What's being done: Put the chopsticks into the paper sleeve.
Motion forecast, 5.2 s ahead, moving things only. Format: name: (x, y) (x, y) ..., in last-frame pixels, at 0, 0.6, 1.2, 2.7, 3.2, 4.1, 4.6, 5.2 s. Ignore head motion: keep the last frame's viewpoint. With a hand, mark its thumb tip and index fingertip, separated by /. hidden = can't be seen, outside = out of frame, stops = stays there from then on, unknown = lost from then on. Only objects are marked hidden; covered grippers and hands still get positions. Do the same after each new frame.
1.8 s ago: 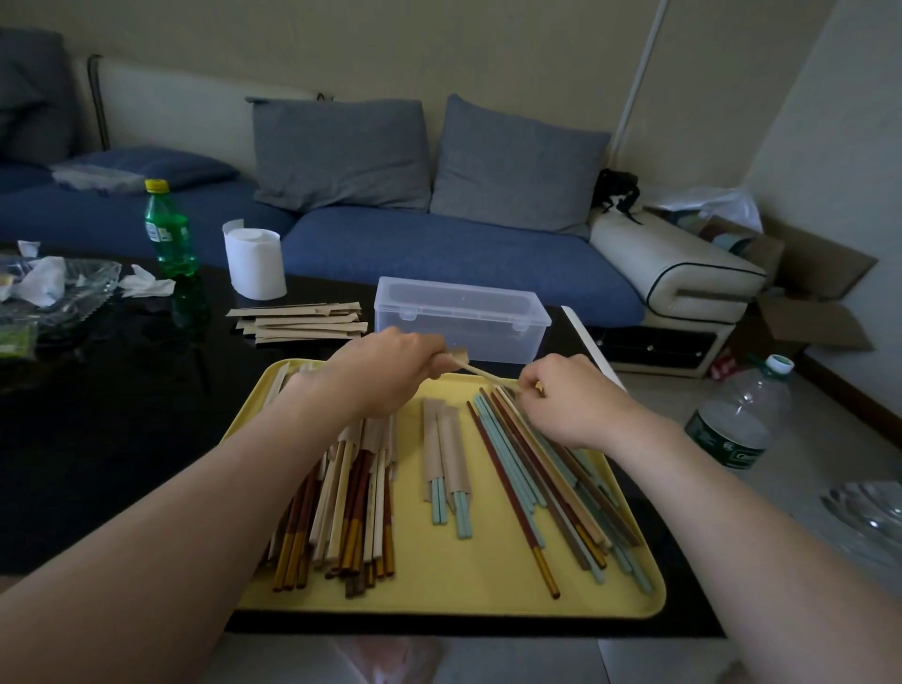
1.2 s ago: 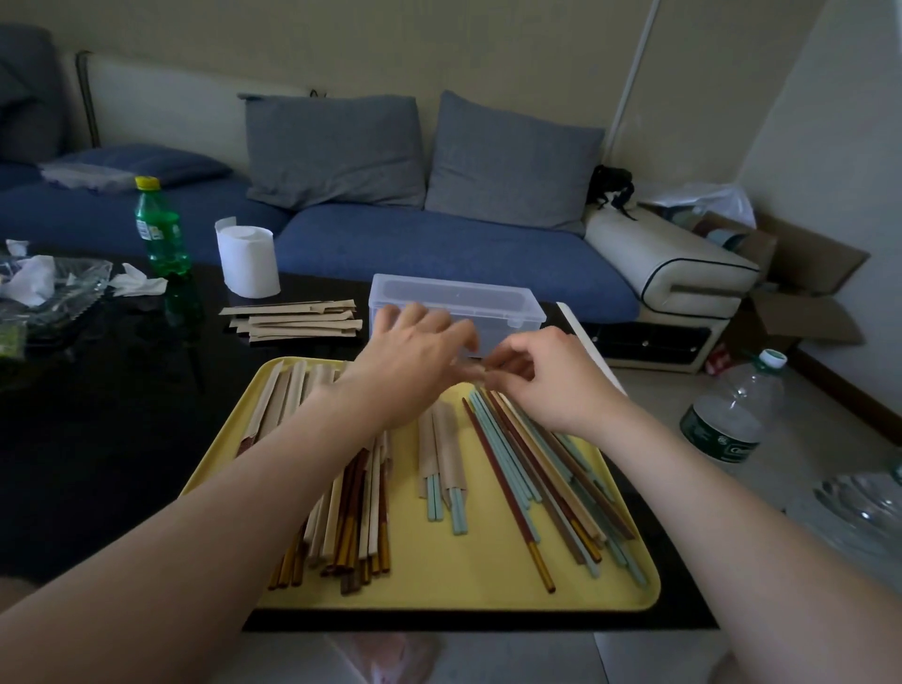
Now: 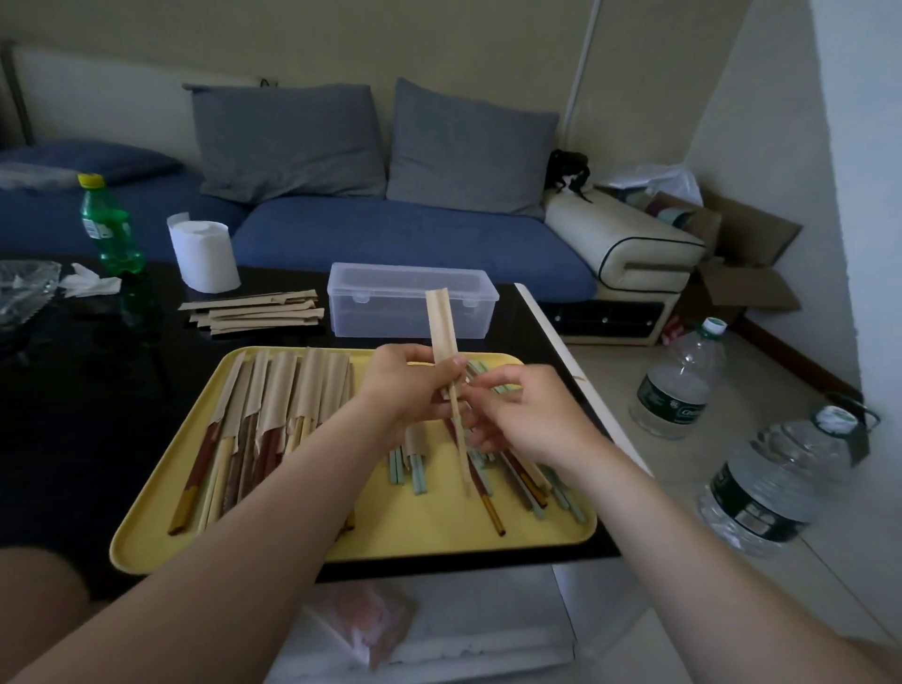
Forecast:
clear plastic box: (411, 300) (411, 300) (411, 300) (411, 300) (411, 300) (411, 300) (417, 298) (435, 297)
brown paper sleeve: (441, 329) (452, 357) (423, 332) (418, 330) (293, 397) hidden hidden hidden
light wooden chopstick: (457, 413) (453, 430) (436, 405) (446, 402) (303, 451) hidden hidden hidden
light wooden chopstick: hidden (492, 417) (471, 371) (451, 400) (310, 449) hidden hidden hidden
left hand: (465, 359)/(453, 362) (462, 394)/(458, 392) (432, 367)/(438, 369) (432, 356)/(437, 363) (303, 326)/(279, 310) (301, 329)/(287, 299) (305, 320)/(271, 287) (334, 335)/(327, 323)
right hand: (471, 391)/(470, 384) (492, 451)/(516, 427) (483, 428)/(488, 434) (446, 403)/(467, 382) (314, 424)/(318, 429) (359, 292)/(367, 280) (337, 291)/(355, 273) (390, 309)/(383, 274)

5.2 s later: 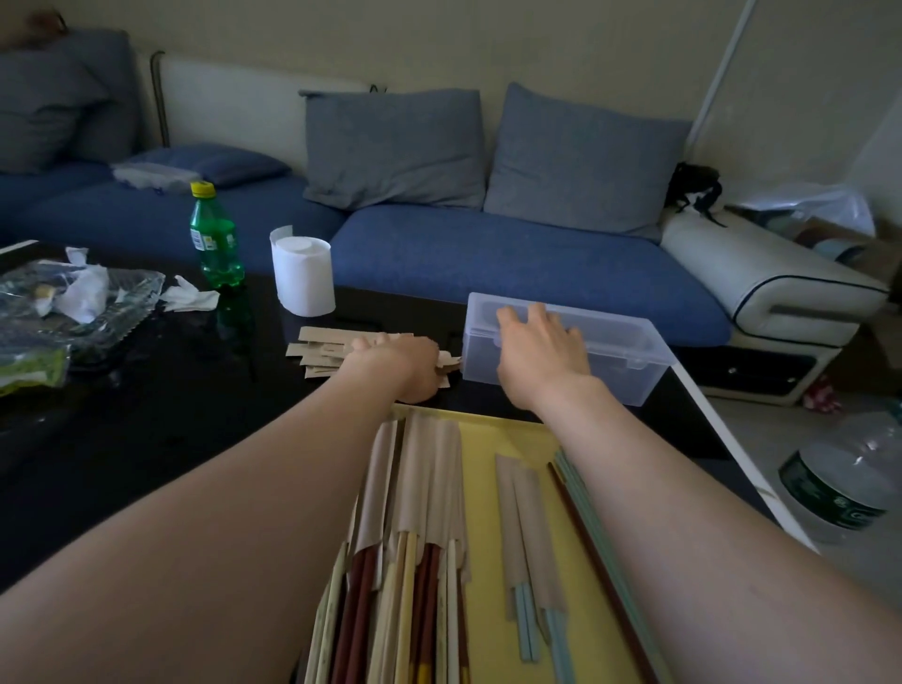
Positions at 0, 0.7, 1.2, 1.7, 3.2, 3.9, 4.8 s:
brown paper sleeve: (445, 361) (502, 341) (525, 378) (550, 415) (556, 355) (582, 379) (599, 423)
red chopstick with gold end: (599, 567) (599, 567) (599, 567) (596, 595) (618, 461) (598, 488) (576, 522)
left hand: (436, 384)/(426, 365) (487, 357)/(485, 340) (550, 423)/(526, 430) (504, 451)/(527, 416) (557, 384)/(542, 362) (604, 417)/(583, 410) (607, 471)/(597, 467)
right hand: (510, 364)/(504, 318) (545, 379)/(536, 366) (584, 514)/(602, 516) (570, 556)/(595, 552) (594, 395)/(586, 420) (617, 507)/(607, 511) (681, 624)/(698, 597)

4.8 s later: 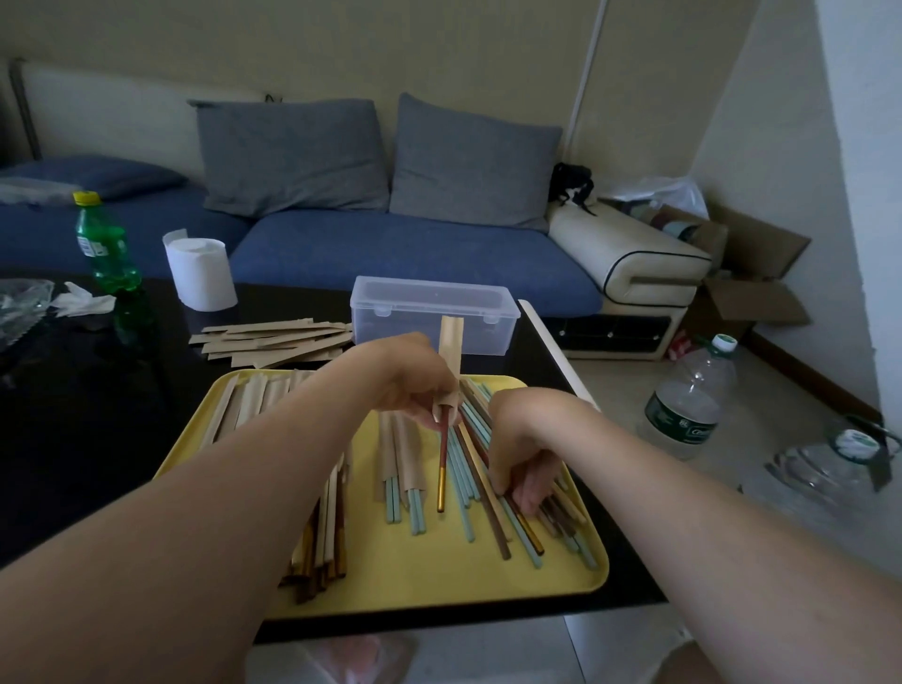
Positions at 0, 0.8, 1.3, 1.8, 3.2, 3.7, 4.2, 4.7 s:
brown paper sleeve: (450, 360) (403, 307) (425, 313) (451, 345) (292, 423) (292, 423) (292, 423) hidden
red chopstick with gold end: (444, 440) (420, 374) (438, 388) (427, 437) (273, 490) (273, 490) (273, 490) hidden
red chopstick with gold end: (505, 489) (469, 442) (454, 422) (436, 438) (292, 496) (292, 496) (292, 496) hidden
brown paper sleeve: hidden hidden hidden hidden (327, 340) (347, 325) (410, 382) (412, 385)
light wooden chopstick: hidden hidden hidden (482, 479) (482, 479) (482, 479) (483, 483) (477, 462)
left hand: (451, 390)/(448, 391) (410, 324)/(401, 320) (435, 331)/(433, 334) (450, 372)/(446, 374) (299, 358)/(304, 337) (335, 318)/(317, 320) (425, 385)/(398, 385) (387, 384)/(395, 372)
right hand: (506, 486)/(521, 469) (472, 468)/(474, 475) (455, 429)/(457, 437) (458, 360)/(449, 372) (352, 360)/(353, 370) (401, 365)/(403, 372) (469, 446)/(487, 441) (464, 431)/(469, 433)

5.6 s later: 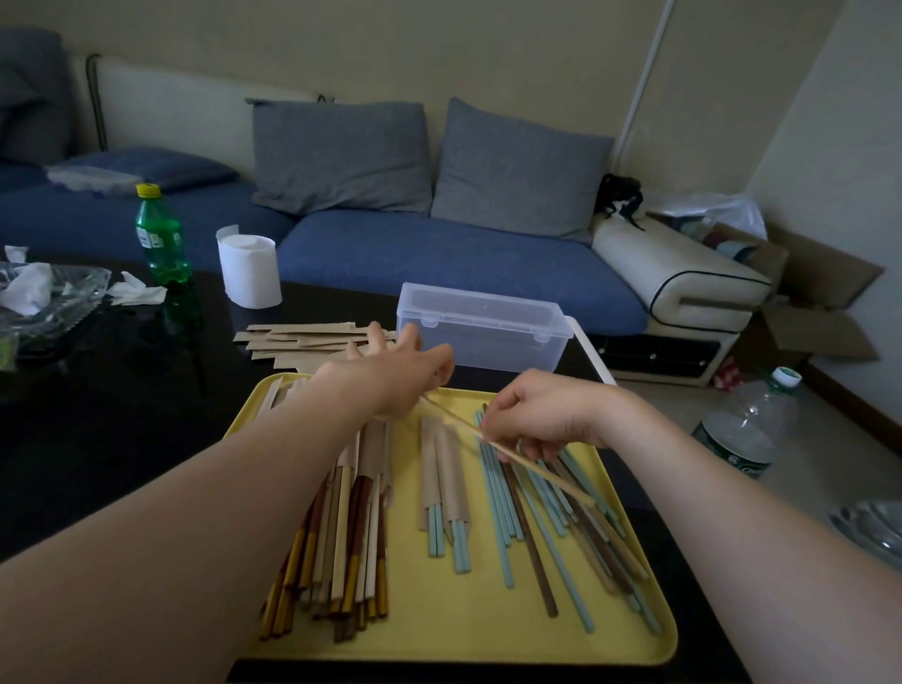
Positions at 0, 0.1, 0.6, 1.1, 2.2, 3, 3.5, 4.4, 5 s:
brown paper sleeve: (442, 387) (441, 385) (432, 375) (449, 301) (507, 375) (506, 368) (446, 334) (431, 312) (474, 332)
light wooden chopstick: (507, 451) (505, 446) (491, 420) (475, 406) (503, 454) (495, 449) (460, 397) (456, 375) (481, 411)
light wooden chopstick: hidden hidden hidden hidden (598, 500) (568, 484) (520, 476) (511, 451) (490, 411)
left hand: (411, 398)/(437, 384) (426, 384)/(445, 384) (432, 358)/(448, 336) (465, 332)/(427, 294) (514, 399)/(510, 407) (512, 395)/(511, 400) (453, 344)/(450, 352) (444, 326)/(440, 330) (482, 354)/(481, 363)
right hand: (490, 431)/(486, 444) (486, 423)/(478, 431) (471, 394)/(468, 405) (454, 364)/(458, 376) (611, 515)/(622, 513) (573, 503)/(584, 510) (544, 506)/(544, 521) (536, 500)/(533, 519) (494, 428)/(490, 442)

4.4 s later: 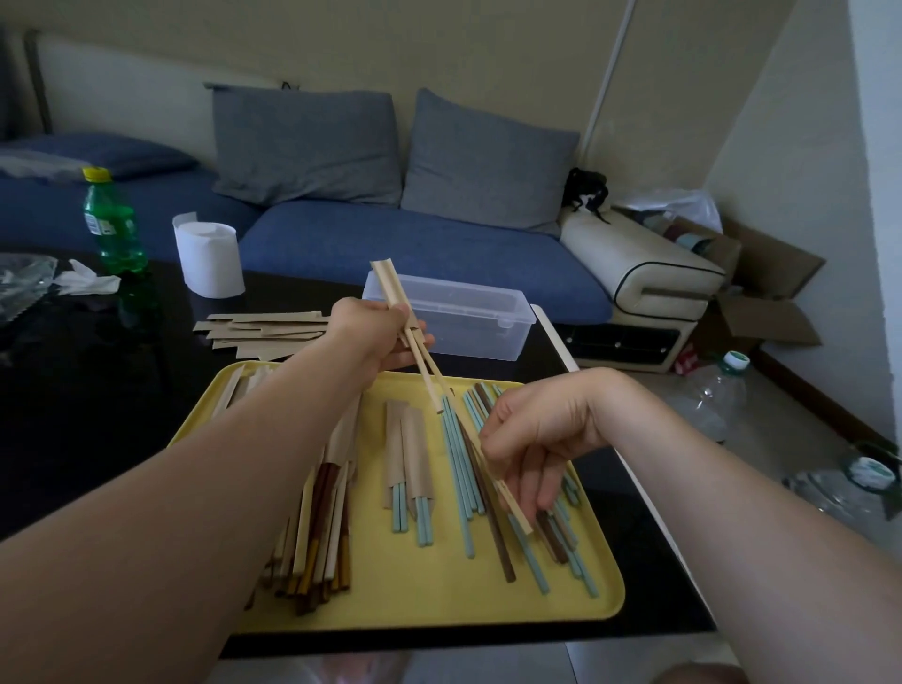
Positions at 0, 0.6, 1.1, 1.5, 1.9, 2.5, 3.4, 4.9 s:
brown paper sleeve: (395, 298) (437, 317) (397, 347) (292, 406) (278, 418) (278, 418) hidden hidden
light wooden chopstick: (420, 360) (444, 393) (392, 425) (282, 488) (272, 494) (272, 494) hidden hidden
light wooden chopstick: (472, 430) (453, 393) (400, 424) (293, 487) (284, 493) (284, 493) hidden hidden
brown paper sleeve: hidden hidden hidden hidden hidden (331, 326) (430, 361) (392, 337)
dark brown chopstick: (489, 505) (489, 505) (489, 505) (489, 505) (489, 505) (489, 505) (477, 483) (472, 423)
left hand: (407, 311)/(403, 315) (444, 337)/(444, 346) (384, 309)/(375, 338) (303, 339)/(298, 323) (311, 354)/(316, 338) (302, 352)/(307, 327) (416, 363)/(414, 352) (356, 364)/(378, 321)
right hand: (494, 473)/(492, 493) (455, 408)/(452, 422) (399, 379)/(400, 394) (296, 426)/(302, 437) (343, 368)/(336, 401) (380, 348)/(371, 374) (475, 468)/(490, 469) (484, 429)/(480, 448)

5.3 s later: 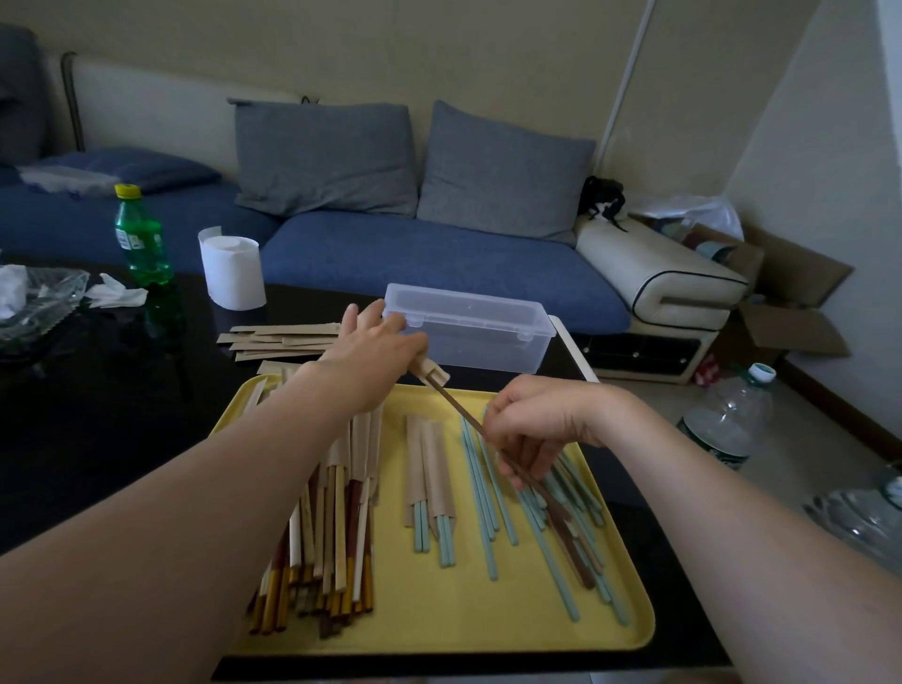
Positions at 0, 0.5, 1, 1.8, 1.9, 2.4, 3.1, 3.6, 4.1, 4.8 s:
brown paper sleeve: (423, 367) (451, 370) (477, 374) (494, 397) (491, 400) (483, 394) (418, 316) (449, 325) (438, 334) (347, 409)
dark brown chopstick: (493, 441) (493, 430) (488, 445) (489, 481) (482, 483) (471, 477) (446, 388) (464, 417) (456, 414) (349, 488)
dark brown chopstick: (557, 522) (557, 522) (557, 522) (549, 509) (548, 509) (545, 489) (503, 473) (476, 433) (462, 418) (344, 488)
left hand: (391, 375)/(421, 349) (434, 377)/(468, 362) (475, 389)/(465, 345) (495, 408)/(496, 408) (490, 411)/(493, 411) (481, 407)/(482, 403) (424, 327)/(417, 328) (453, 342)/(459, 348) (444, 350)/(446, 352) (351, 335)/(336, 332)
right hand: (496, 440)/(490, 454) (462, 398)/(466, 400) (484, 396)/(491, 428) (545, 527)/(553, 496) (543, 531)/(547, 493) (549, 510)/(547, 496) (499, 476)/(492, 485) (466, 411)/(464, 416) (456, 434)/(457, 384) (346, 444)/(349, 450)

